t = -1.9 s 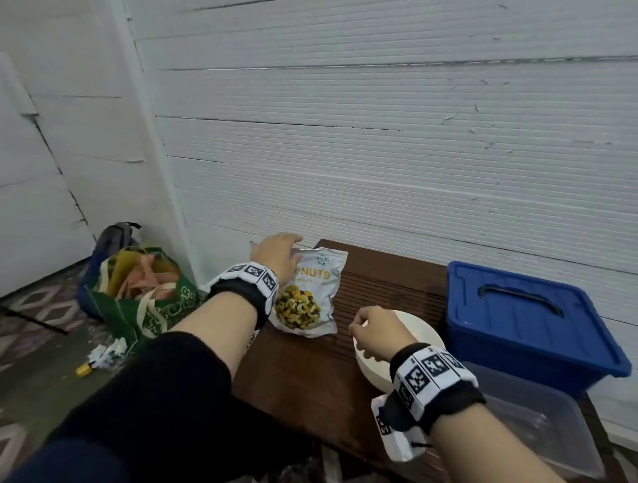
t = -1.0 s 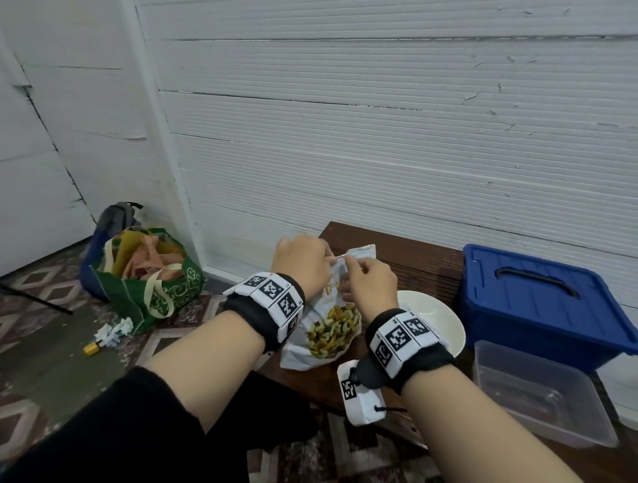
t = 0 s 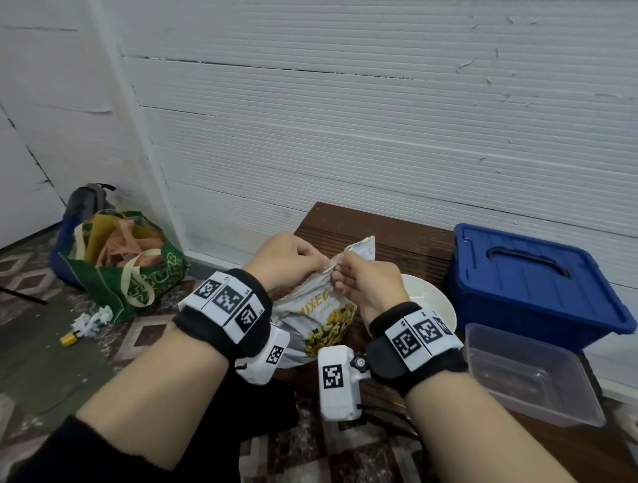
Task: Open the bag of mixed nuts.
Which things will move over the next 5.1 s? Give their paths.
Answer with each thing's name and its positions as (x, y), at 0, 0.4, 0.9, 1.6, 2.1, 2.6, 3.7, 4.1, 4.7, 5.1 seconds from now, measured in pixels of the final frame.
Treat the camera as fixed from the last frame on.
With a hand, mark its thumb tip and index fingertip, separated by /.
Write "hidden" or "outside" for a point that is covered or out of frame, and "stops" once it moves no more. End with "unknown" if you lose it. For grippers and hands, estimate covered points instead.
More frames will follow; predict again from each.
white foil bag of mixed nuts: (319, 309) (318, 299) (321, 299) (309, 279) (307, 277) (311, 281) (317, 282) (314, 285) (317, 281) (321, 282)
left hand: (327, 263)/(331, 268) (294, 239)/(289, 248) (322, 237)/(321, 229) (290, 224)/(271, 220) (275, 230)/(273, 222) (297, 229)/(290, 220) (305, 277)/(300, 255) (284, 244)/(272, 248) (283, 265)/(296, 257) (304, 241)/(311, 251)
right hand: (337, 264)/(335, 271) (366, 261)/(373, 267) (336, 245)/(347, 239) (338, 232)/(351, 240) (354, 258)/(358, 243) (341, 238)/(346, 225) (353, 267)/(352, 274) (353, 242)/(357, 249) (352, 275)/(363, 264) (353, 249)/(360, 241)

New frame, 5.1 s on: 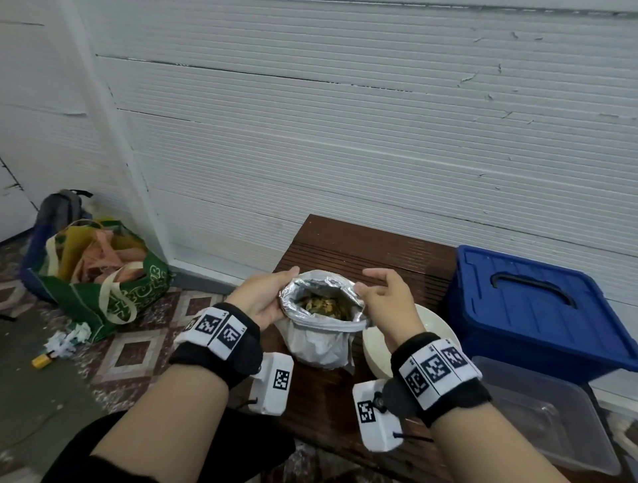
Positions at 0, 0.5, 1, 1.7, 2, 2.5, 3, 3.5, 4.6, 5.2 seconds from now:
white foil bag of mixed nuts: (321, 321) (325, 330) (323, 339) (324, 326) (323, 338) (324, 334) (318, 331) (318, 328) (320, 339) (321, 343)
left hand: (302, 275)/(309, 286) (297, 288)/(289, 288) (289, 303)/(304, 306) (301, 298)/(282, 301) (303, 296)/(289, 291) (301, 301)/(290, 287) (311, 282)/(290, 277) (305, 282)/(299, 269) (309, 286)/(300, 279) (319, 305)/(315, 301)
right hand: (356, 285)/(362, 274) (358, 302)/(354, 301) (371, 330)/(374, 307) (357, 325)/(361, 307) (360, 317)/(364, 305) (344, 304)/(352, 295) (343, 308)/(355, 296) (331, 264)/(326, 264) (343, 292)/(349, 284) (347, 293)/(341, 293)

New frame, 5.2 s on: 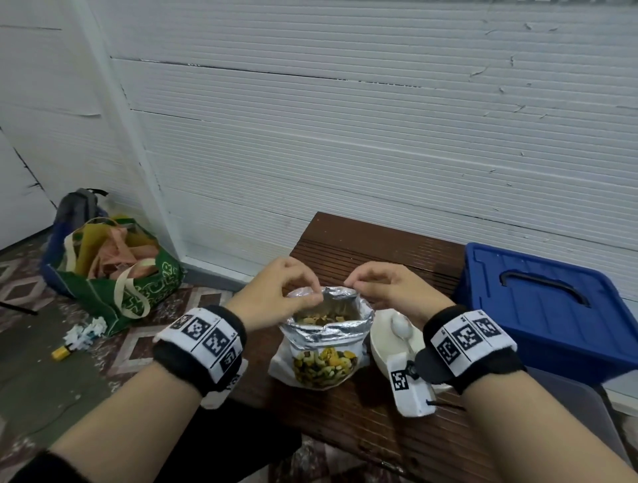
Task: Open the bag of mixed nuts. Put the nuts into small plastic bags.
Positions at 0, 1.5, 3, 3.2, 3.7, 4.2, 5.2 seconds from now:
white foil bag of mixed nuts: (325, 339) (312, 324) (320, 334) (318, 333) (320, 333) (324, 335) (328, 337)
metal spoon: (405, 334) (405, 334) (399, 358) (412, 338) (384, 269) (351, 287) (352, 294)
left hand: (324, 301)/(320, 297) (292, 281)/(309, 278) (299, 286)/(303, 267) (295, 281)/(301, 270) (292, 277)/(292, 288) (303, 279)/(306, 286) (311, 281)/(311, 279)
right hand: (351, 290)/(345, 290) (353, 276)/(358, 278) (411, 375)/(414, 364) (441, 325)/(433, 316) (419, 248)/(410, 242) (366, 276)/(357, 277) (360, 284)/(364, 275)

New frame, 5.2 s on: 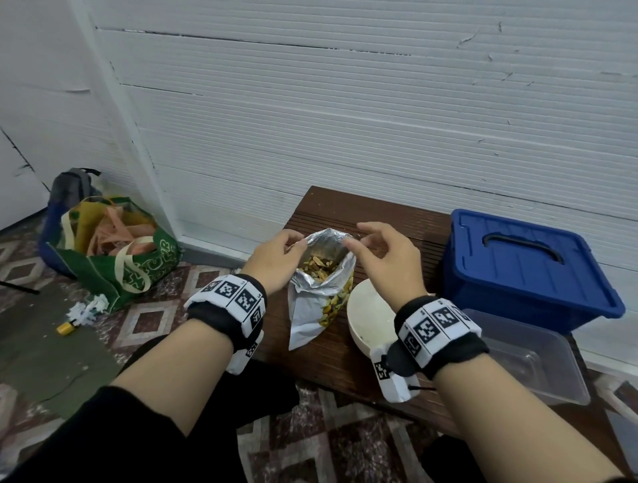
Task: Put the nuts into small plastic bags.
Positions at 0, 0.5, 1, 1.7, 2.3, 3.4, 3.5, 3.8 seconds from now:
white foil bag of mixed nuts: (320, 286) (344, 287) stops
clear plastic container: (528, 357) (535, 362) (516, 370) (493, 363) (518, 366) stops
left hand: (304, 239)/(304, 239) (366, 247)/(368, 237) (416, 325)/(412, 300) (396, 328)/(395, 309) (403, 334)/(402, 311) (420, 305)/(416, 298) (420, 306)/(412, 302) (418, 302)/(406, 293)
right hand: (349, 239)/(354, 231) (471, 342)/(466, 341) (451, 364)/(438, 342) (536, 361)/(539, 341) (502, 326)/(492, 304) (441, 299)/(429, 299) (447, 300)/(436, 304) (442, 304)/(435, 309)

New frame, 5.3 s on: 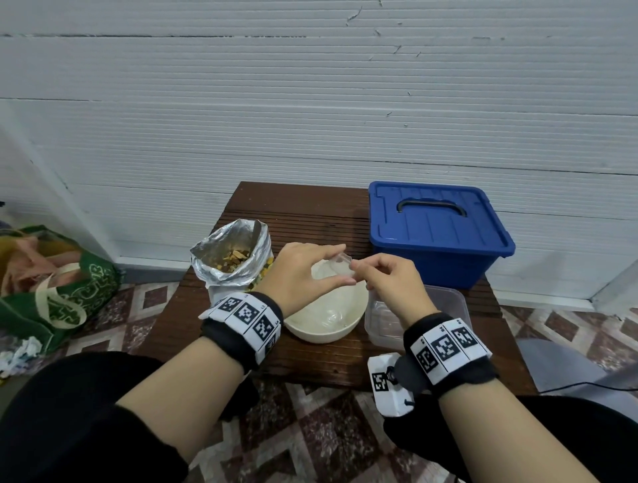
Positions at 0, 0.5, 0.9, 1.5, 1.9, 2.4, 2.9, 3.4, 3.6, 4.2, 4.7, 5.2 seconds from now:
metal spoon: (253, 239) (253, 239) (255, 238) (257, 237) (262, 232) (266, 230) (262, 238) (280, 226) (287, 217) (268, 201) (274, 176) (252, 233)
small clear plastic bag: (338, 268) (337, 267) (280, 216) (207, 234) (211, 234) (215, 232) (216, 239) (209, 238) (206, 240) (231, 234) (209, 224) (211, 234)
left hand: (355, 286)/(345, 247) (354, 283)/(344, 248) (303, 229)/(288, 192) (226, 231)/(214, 230) (230, 232)/(222, 234) (231, 229)/(223, 228) (237, 243)/(227, 222) (229, 246)/(218, 230) (227, 249)/(217, 231) (261, 242)/(248, 229) (230, 227)/(220, 222) (232, 238)/(226, 230)
right hand: (353, 264)/(350, 273) (362, 251)/(355, 266) (327, 223)/(313, 235) (256, 242)/(267, 227) (265, 238)/(254, 225) (263, 235)/(267, 230) (263, 218)/(268, 233) (304, 193)/(292, 210) (320, 179)/(305, 195) (283, 167)/(268, 184) (308, 137)/(295, 153) (250, 219)/(251, 230)

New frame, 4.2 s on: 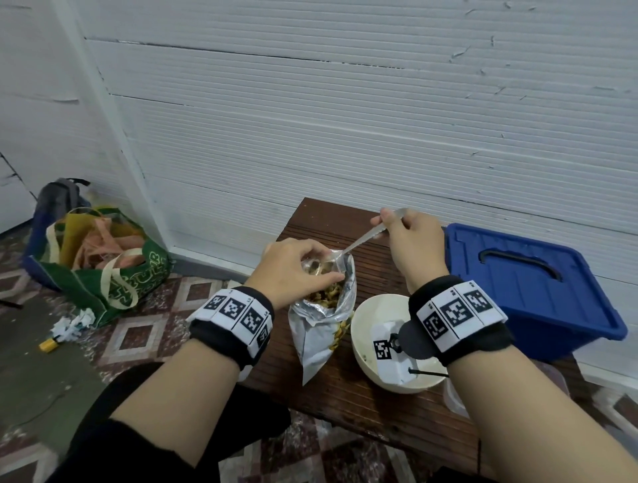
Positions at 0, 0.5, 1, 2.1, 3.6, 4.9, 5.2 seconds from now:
metal spoon: (363, 240) (381, 220) (338, 268) (370, 244) (356, 249) (370, 244) (362, 245)
small clear plastic bag: (317, 266) (300, 254) (301, 264) (308, 268) stops
left hand: (347, 280)/(334, 263) (320, 260)/(311, 253) (322, 273)/(314, 262) (328, 283)/(319, 262) (318, 277)/(314, 259) (322, 284)/(315, 261) (324, 288)/(314, 261)
right hand: (383, 207)/(365, 222) (424, 185)/(408, 200) (338, 254)/(335, 264) (408, 208)/(390, 224) (373, 216)/(363, 229) (406, 206)/(388, 222) (393, 211)/(376, 226)

